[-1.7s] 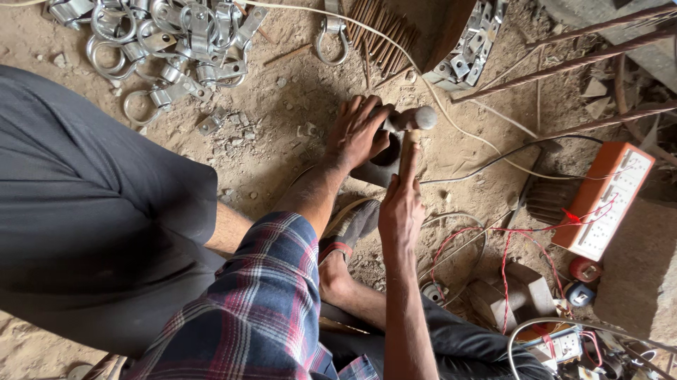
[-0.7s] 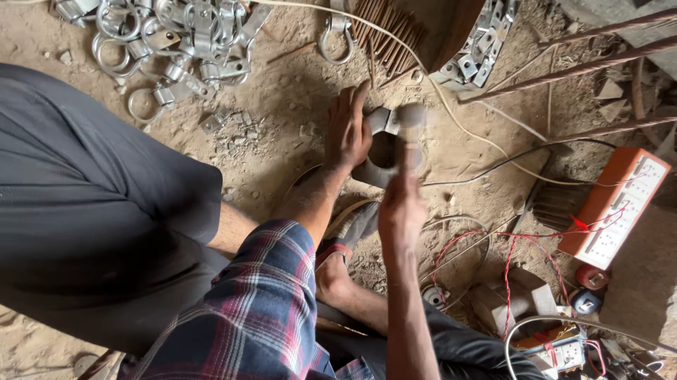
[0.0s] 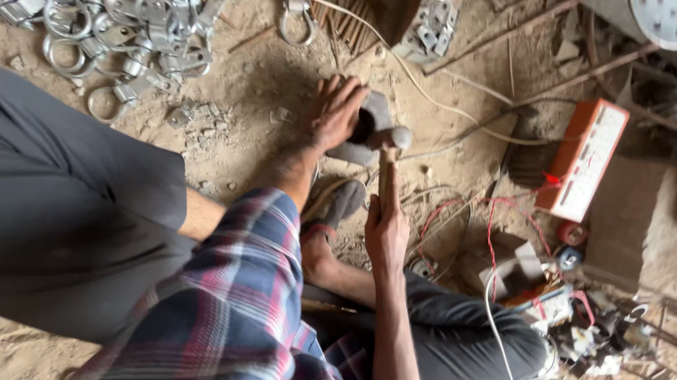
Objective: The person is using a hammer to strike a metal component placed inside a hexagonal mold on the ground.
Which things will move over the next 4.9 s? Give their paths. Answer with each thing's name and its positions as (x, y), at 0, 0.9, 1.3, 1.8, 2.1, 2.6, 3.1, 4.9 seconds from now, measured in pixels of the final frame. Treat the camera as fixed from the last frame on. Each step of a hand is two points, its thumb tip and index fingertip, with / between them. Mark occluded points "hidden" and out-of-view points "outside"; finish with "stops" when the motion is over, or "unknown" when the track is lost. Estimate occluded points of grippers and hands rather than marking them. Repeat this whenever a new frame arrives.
wooden-handled hammer: (388, 161) (390, 158) (431, 120) (374, 108) (397, 106) (377, 104) (384, 168) (402, 166)
left hand: (360, 107)/(365, 89) (345, 80)/(345, 64) (324, 85)/(322, 64) (326, 90)/(320, 60) (323, 88)/(316, 57) (330, 93)/(321, 60) (364, 90)/(361, 69) unknown
right hand: (376, 195)/(398, 164) (380, 192)/(401, 159) (404, 165)/(435, 141) (367, 150)/(382, 115) (381, 146)/(405, 117) (368, 146)/(382, 114) (375, 204)/(390, 176) (396, 208)/(411, 175)

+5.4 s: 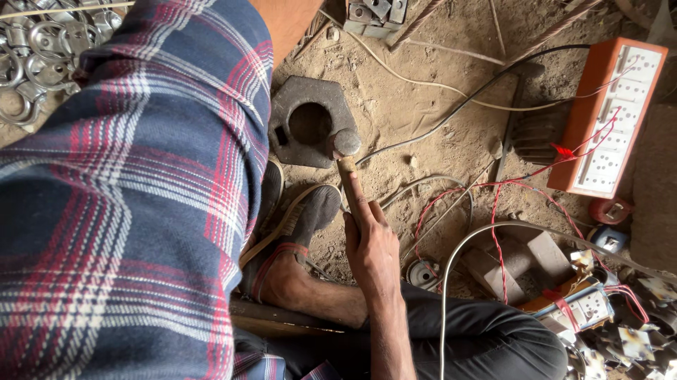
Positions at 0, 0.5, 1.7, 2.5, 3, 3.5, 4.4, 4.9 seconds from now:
wooden-handled hammer: (348, 169) (340, 175) (339, 176) (331, 179) (335, 176) (338, 174) (339, 175) (330, 164)
small metal plate with hole: hidden hidden hidden hidden (259, 113) (298, 100) stops
right hand: (348, 215)/(357, 176) (344, 219)/(351, 181) (339, 215)/(348, 180) (331, 218)/(341, 185) (335, 215)/(341, 178) (340, 214)/(349, 179) (339, 214)/(347, 179) (331, 208)/(338, 170)

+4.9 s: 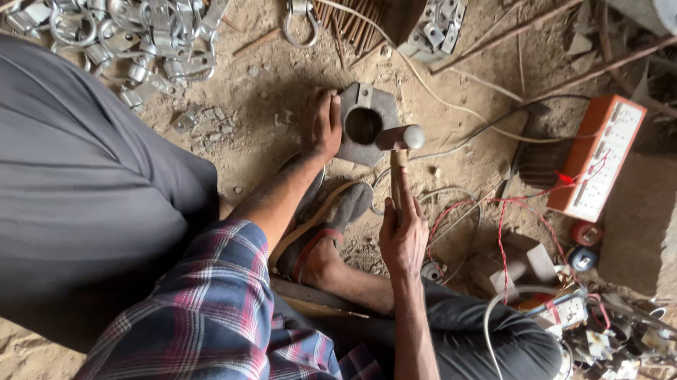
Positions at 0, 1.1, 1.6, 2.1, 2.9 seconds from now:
wooden-handled hammer: (399, 160) (376, 171) (386, 174) (383, 172) (380, 113)
left hand: (335, 99)/(336, 96) (356, 114)/(362, 88) (364, 91)/(359, 88) (332, 82)/(328, 68) (326, 98)/(320, 68)
right hand: (392, 201)/(407, 167) (368, 210)/(385, 181) (378, 215)/(396, 183) (377, 214)/(395, 182) (367, 152)/(379, 125)

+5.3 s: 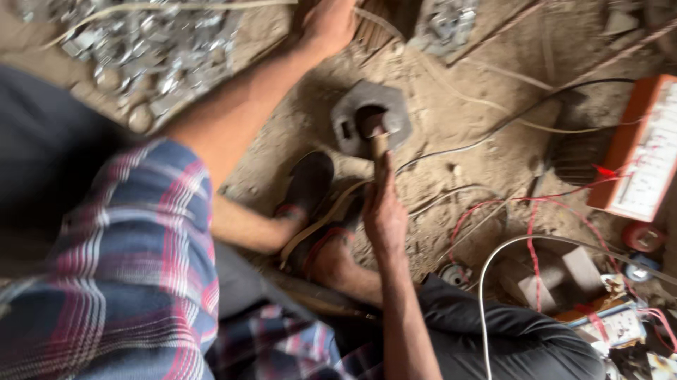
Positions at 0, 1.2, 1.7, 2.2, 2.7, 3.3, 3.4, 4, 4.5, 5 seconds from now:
wooden-handled hammer: (379, 145) (366, 145) (366, 144) (368, 145) (373, 146) (372, 142) (371, 141) (369, 139) (416, 93) (377, 102)
small metal plate with hole: hidden (304, 120) (302, 125) (297, 109) (353, 93) (363, 88) (359, 88) (365, 88) (365, 88) hidden
left hand: (341, 28)/(343, 26) (285, 120)/(288, 99) (284, 124)/(290, 106) (297, 110)/(292, 109) (351, 90)/(347, 86) (369, 82)/(364, 74) (364, 94)/(363, 75) (348, 89)/(346, 65) (334, 93)/(329, 65) (335, 96)/(326, 68)
right hand: (370, 185)/(395, 156) (358, 179)/(380, 149) (359, 178)/(380, 148) (361, 179)/(383, 150) (363, 180)/(386, 150) (362, 180)/(385, 149) (362, 180)/(385, 149) (362, 178)/(383, 148) (389, 146)/(414, 121) (372, 139)/(388, 106)

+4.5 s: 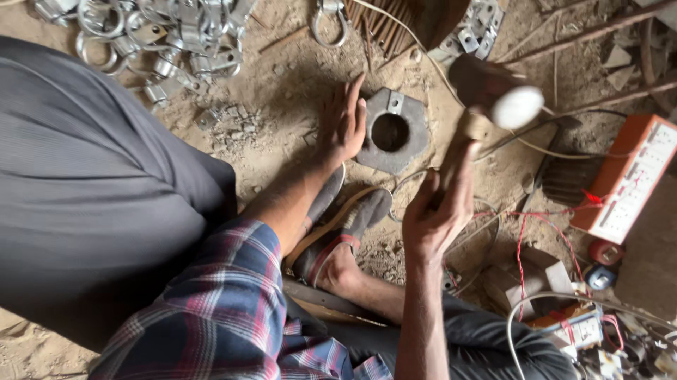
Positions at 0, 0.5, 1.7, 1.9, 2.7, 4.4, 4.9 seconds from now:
wooden-handled hammer: (474, 127) (412, 120) (412, 172) (419, 162) (409, 122) (422, 169) (403, 166)
left hand: (362, 101)/(359, 71) (359, 103)/(353, 73) (388, 87)/(392, 75) (358, 83)/(363, 60) (354, 107)/(363, 72) unknown
right hand: (435, 173)/(471, 155) (401, 155)/(425, 126) (396, 207)/(423, 181) (405, 201)/(431, 173) (393, 159)/(420, 132) (401, 205)/(427, 178) (382, 201)/(410, 175)

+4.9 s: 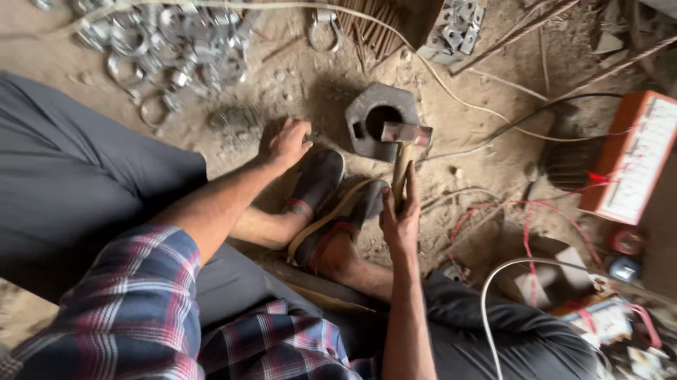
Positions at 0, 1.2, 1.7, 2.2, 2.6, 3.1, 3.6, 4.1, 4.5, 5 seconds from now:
wooden-handled hammer: (404, 154) (409, 160) (411, 156) (409, 156) (422, 155) (430, 126) (411, 113) (451, 116) (400, 110) (418, 145)
small metal plate with hole: (312, 137) (384, 95) (389, 96) stops
left hand: (311, 143)/(309, 130) (378, 94)/(376, 83) (384, 106)/(387, 82) (392, 110)/(394, 84) (369, 111)/(363, 80) (364, 111)/(360, 83) (362, 111)/(357, 83) (363, 113)/(355, 82) (360, 116)/(357, 83) (365, 125)/(389, 97)
right hand: (385, 188)/(412, 163) (392, 195)/(418, 168) (395, 191)/(421, 166) (398, 191)/(418, 169) (411, 192)/(433, 170) (418, 158)/(431, 128) (403, 155)/(418, 125) (421, 147)/(442, 120) (396, 151)/(405, 117) (402, 181)/(424, 149)

